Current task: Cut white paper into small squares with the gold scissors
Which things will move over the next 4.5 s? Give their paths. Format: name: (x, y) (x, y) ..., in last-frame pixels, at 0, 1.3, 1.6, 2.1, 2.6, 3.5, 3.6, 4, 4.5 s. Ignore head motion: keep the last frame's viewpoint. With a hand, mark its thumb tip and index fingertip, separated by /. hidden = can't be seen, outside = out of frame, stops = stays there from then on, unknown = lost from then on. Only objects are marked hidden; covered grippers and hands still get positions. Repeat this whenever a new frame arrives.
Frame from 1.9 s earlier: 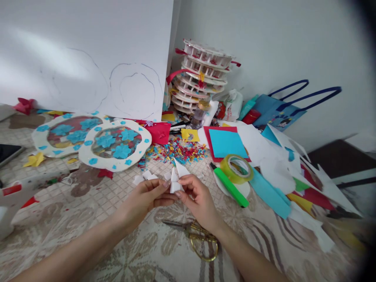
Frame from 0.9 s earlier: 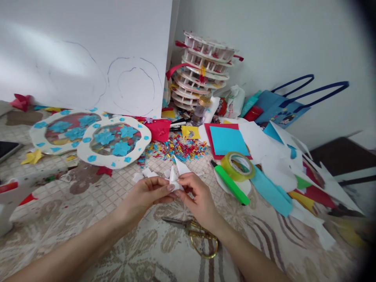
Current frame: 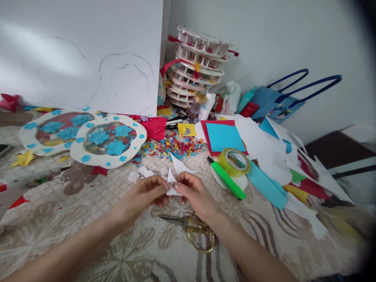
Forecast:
gold scissors: (189, 224) (189, 224) (188, 225) (216, 183) (190, 190) (177, 200) (177, 200) (176, 200) (176, 204)
small white paper triangle: (172, 184) (172, 182) (168, 175) (163, 168) (161, 166) (162, 170) stops
left hand: (173, 185)/(170, 192) (171, 185)/(168, 190) (167, 177)/(163, 182) (159, 170)/(158, 175) (159, 169)/(157, 173) (163, 174)/(161, 177) stops
right hand: (173, 184)/(176, 189) (190, 183)/(187, 186) (213, 238)/(197, 230) (210, 197)/(209, 189) (181, 206)/(186, 197) (168, 210)/(171, 210) (168, 210)/(171, 210) (167, 210)/(171, 209) (163, 211)/(170, 216)

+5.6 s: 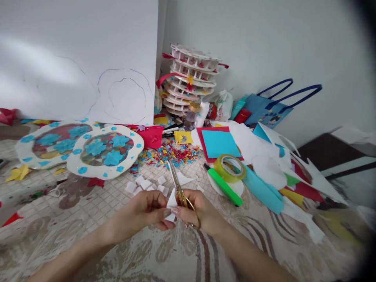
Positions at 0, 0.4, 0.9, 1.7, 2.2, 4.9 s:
gold scissors: (182, 196) (188, 189) (194, 210) (184, 230) (182, 231) (192, 245)
small white paper triangle: (172, 203) (174, 195) (171, 191) (173, 202) (172, 203) hidden
left hand: (175, 213)/(167, 214) (176, 204)/(173, 201) (169, 195)/(165, 201) (173, 205)/(165, 208) (172, 206)/(165, 209) (151, 184)/(148, 187)
right hand: (171, 212)/(174, 210) (176, 197)/(179, 203) (192, 215)/(179, 225) (184, 242)/(179, 244) (175, 245)/(185, 251) unknown

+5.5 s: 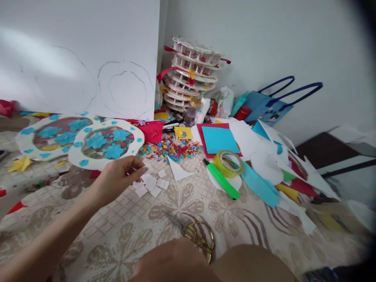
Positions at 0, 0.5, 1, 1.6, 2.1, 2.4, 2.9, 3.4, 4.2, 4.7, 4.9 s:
large white paper triangle: (179, 171) (176, 169) (185, 166) (171, 179) (167, 178) (168, 178) (173, 178) (174, 179) (175, 177) stops
small white paper square: (147, 167) (147, 166) (158, 179) (165, 190) (163, 186) (163, 186) (168, 186) (169, 186) (169, 184) stops
left hand: (147, 170)/(143, 172) (149, 164)/(145, 167) (159, 176)/(156, 181) (167, 188)/(162, 186) (165, 184)/(162, 185) (165, 185)/(163, 185) (169, 194)/(167, 181) (167, 193)/(171, 185) (164, 192)/(168, 175) (164, 189)/(170, 180) (163, 189)/(169, 180)

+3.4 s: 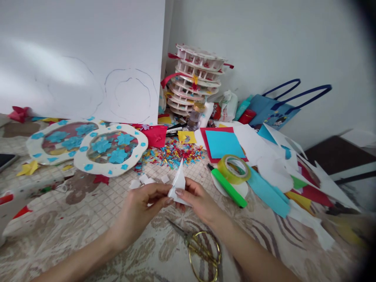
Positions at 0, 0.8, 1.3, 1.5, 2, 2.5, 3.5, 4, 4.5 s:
left hand: (172, 200)/(176, 191) (168, 199)/(172, 181) (169, 196)/(175, 186) (167, 195)/(173, 186) (169, 196)/(175, 186) (167, 196)/(176, 185) (172, 194)/(175, 188) (171, 194)/(171, 193) (172, 196)/(170, 199)
right hand: (176, 191)/(174, 190) (177, 191)/(174, 187) (177, 190)/(174, 185) (176, 190)/(174, 186) (176, 189)/(175, 184) (177, 189)/(175, 182) (175, 192)/(174, 186) (175, 190)/(173, 188) (178, 185)/(175, 192)

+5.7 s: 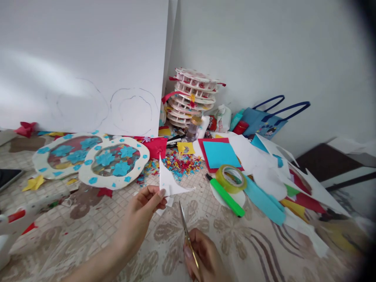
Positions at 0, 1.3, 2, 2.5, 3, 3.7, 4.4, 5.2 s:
gold scissors: (188, 239) (178, 227) (178, 230) (178, 229) (176, 230) (177, 220) (177, 220) (186, 222)
large white paper triangle: (169, 183) (175, 190) (176, 189) (176, 188) (175, 187) (174, 188) (174, 188) (181, 194)
small white paper square: (165, 190) (171, 200) (173, 201) (174, 200) (172, 198) (172, 199) (174, 201) (179, 209)
left hand: (164, 190)/(164, 194) (170, 199)/(168, 204) (173, 199)/(170, 204) (174, 199)/(170, 203) (172, 198)/(169, 204) (171, 198)/(168, 204) (173, 200)/(169, 205) (179, 206)/(175, 213)
right hand: (184, 246)/(186, 254) (175, 236)/(171, 238) (166, 236)/(168, 245) (170, 232)/(168, 246) (172, 233)/(166, 244) (172, 221)/(170, 238) (169, 220)/(167, 237) (186, 221)/(180, 241)

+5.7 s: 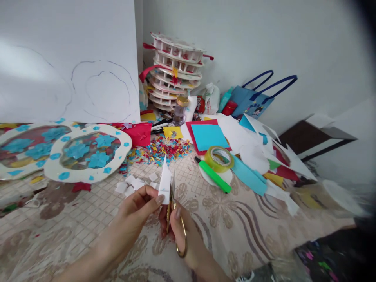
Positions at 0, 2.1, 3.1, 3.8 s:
gold scissors: (173, 205) (191, 218) (184, 224) (181, 227)
large white paper triangle: (165, 183) (164, 188) (169, 196) (169, 197)
small white paper square: (164, 197) (157, 202) (161, 210) (160, 214)
left hand: (165, 197)/(161, 202) (158, 201)/(152, 202) (161, 210)/(155, 209) (161, 213)/(165, 206)
right hand: (173, 207)/(165, 225) (190, 227)/(188, 235) (188, 251)/(190, 245) (183, 243)/(191, 248)

